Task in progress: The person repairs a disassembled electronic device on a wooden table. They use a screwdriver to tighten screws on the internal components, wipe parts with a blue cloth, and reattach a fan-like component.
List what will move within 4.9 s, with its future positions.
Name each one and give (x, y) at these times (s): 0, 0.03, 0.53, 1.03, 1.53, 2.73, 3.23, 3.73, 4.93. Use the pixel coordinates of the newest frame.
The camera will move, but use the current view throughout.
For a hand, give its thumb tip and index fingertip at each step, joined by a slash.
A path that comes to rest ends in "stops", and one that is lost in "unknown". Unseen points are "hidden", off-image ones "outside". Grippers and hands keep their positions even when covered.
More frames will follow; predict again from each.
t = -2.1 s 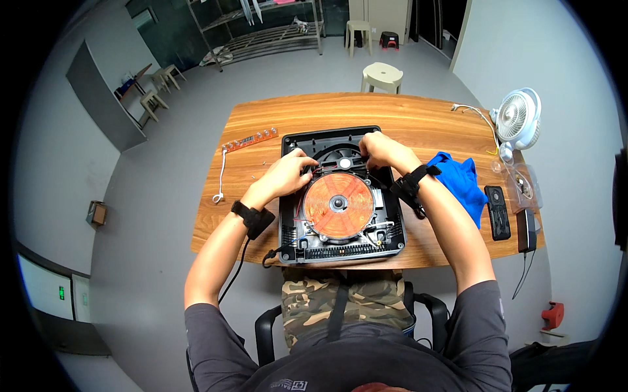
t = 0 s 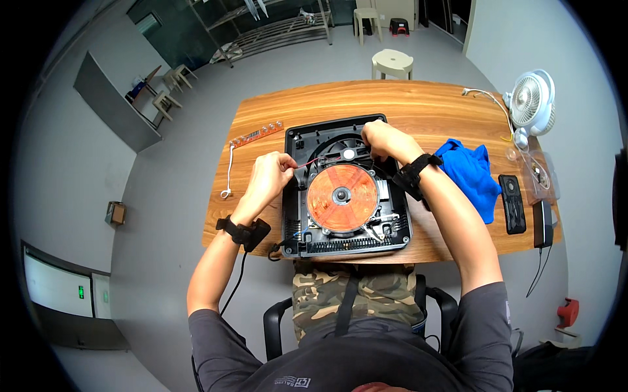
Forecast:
thin red wire: (296, 169) (296, 169) (303, 178) (301, 180) (303, 181) (295, 195) (300, 189) (306, 183) (305, 181)
left hand: (290, 170)/(293, 165) (288, 169)/(292, 164) (295, 185)/(297, 175) (294, 190)/(296, 180) (295, 191)/(294, 184) (271, 221)/(273, 216) (294, 199)/(293, 196) (302, 210)/(306, 192) (305, 209)/(304, 200)

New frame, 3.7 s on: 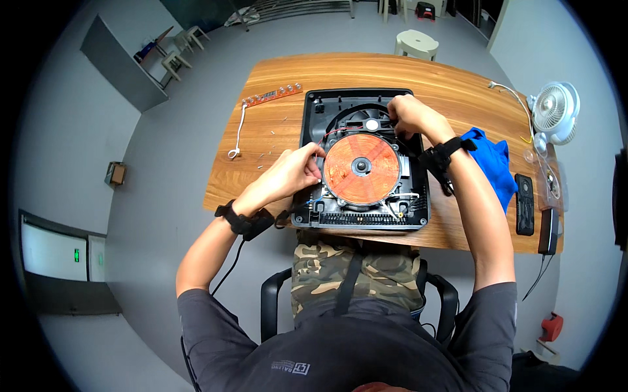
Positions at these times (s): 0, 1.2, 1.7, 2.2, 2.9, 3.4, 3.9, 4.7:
left hand: (315, 178)/(322, 159) (318, 177)/(318, 167) (318, 176)/(318, 161) (320, 177)/(322, 156) (318, 176)/(325, 153) (315, 177)/(321, 151) (320, 171)/(334, 135) (322, 175)/(322, 145)

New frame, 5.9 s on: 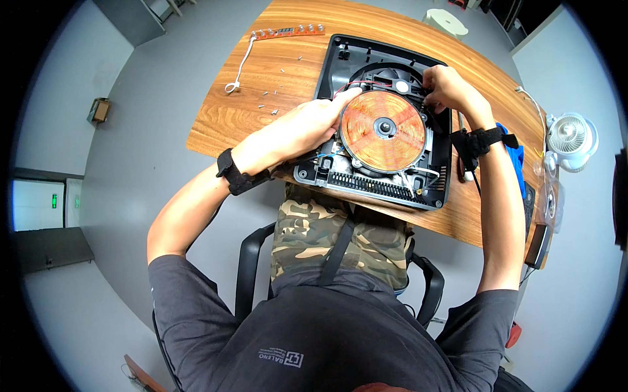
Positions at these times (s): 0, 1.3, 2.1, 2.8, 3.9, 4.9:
thin red wire: (346, 88) (347, 89) (340, 92) (336, 97) (332, 106) (332, 106)
left hand: (331, 131)/(356, 89) (334, 131)/(346, 94) (337, 130)/(357, 98) (335, 130)/(350, 102) (335, 92)/(365, 82) (264, 79)/(269, 72)

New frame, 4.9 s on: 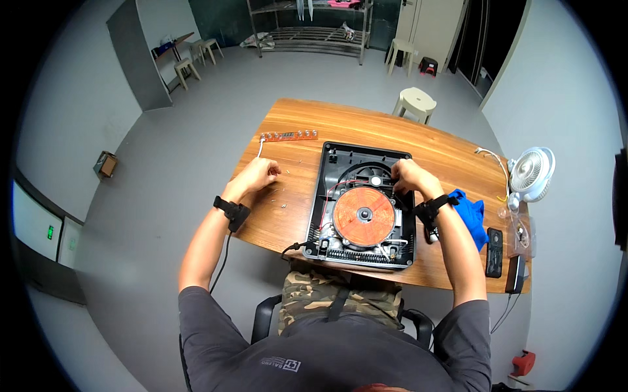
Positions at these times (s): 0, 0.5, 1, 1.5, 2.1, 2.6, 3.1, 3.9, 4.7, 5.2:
red-handled screwdriver: (431, 224) (431, 224) (431, 224) (431, 224) (431, 224) (431, 224) (431, 224) (426, 213) (423, 207) (422, 206)
left hand: (275, 176)/(278, 171) (273, 189)/(276, 185) (275, 188)/(276, 185) (274, 189)/(273, 185) (284, 187)/(283, 184) (293, 186)/(291, 184) (282, 181)/(281, 178) (275, 188)/(277, 185) (277, 185)/(275, 183) (291, 184)/(291, 178)
right hand: (397, 190)/(396, 180) (397, 190)/(396, 180) (396, 191)/(395, 181) (395, 192)/(396, 183) (391, 191)/(392, 180) (390, 191)/(390, 180) (392, 189)/(390, 176) (423, 214)/(437, 210) (421, 217)/(429, 211) (420, 216)/(429, 211)

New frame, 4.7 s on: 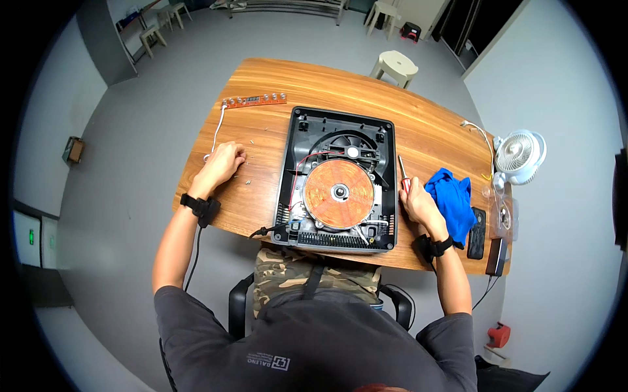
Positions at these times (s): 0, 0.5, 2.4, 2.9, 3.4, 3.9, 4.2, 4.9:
red-handled screwdriver: (406, 184) (405, 183) (370, 205) (373, 201) (377, 199) (380, 193) (382, 193) (390, 187)
left hand: (242, 157)/(240, 154) (257, 157)/(256, 150) (275, 164)/(274, 159) (245, 173)/(242, 170) (249, 140)/(251, 133) (249, 140)/(253, 138) (249, 141)/(253, 139) (250, 129)/(252, 123)
right hand: (402, 191)/(411, 185) (401, 190)/(410, 185) (381, 211)/(377, 191) (384, 209)/(380, 187) (387, 206)/(384, 186) (388, 202)/(385, 183) (388, 200)/(386, 182) (392, 193)/(391, 177)

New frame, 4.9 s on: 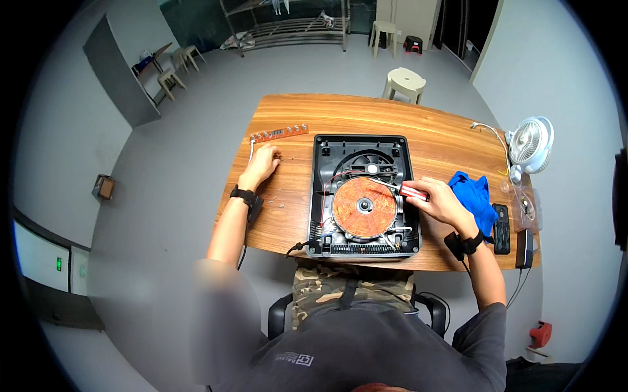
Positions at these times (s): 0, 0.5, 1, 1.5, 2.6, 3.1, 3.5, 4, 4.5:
red-handled screwdriver: (402, 190) (400, 182) (389, 180) (392, 178) (429, 164) (433, 161) (435, 156) (426, 154) (421, 155)
small silver screw: hidden (273, 152) (346, 170) (354, 171) (390, 157) (392, 158) (394, 156) (390, 165) (387, 169)
left hand: (277, 160)/(278, 154) (275, 154)/(274, 151) (340, 169)/(341, 166) (349, 171)/(352, 168) (386, 159)/(388, 157) (390, 161)/(393, 152) (387, 167)/(390, 147) (380, 178)/(381, 166) (380, 178)/(381, 165)
right hand: (410, 199)/(407, 186) (406, 193)/(404, 177) (401, 191)/(398, 176) (405, 191)/(400, 175) (446, 166)/(445, 163) (453, 160)/(451, 155) (453, 153)/(454, 150) (433, 152)/(440, 144) (426, 153)/(433, 144)

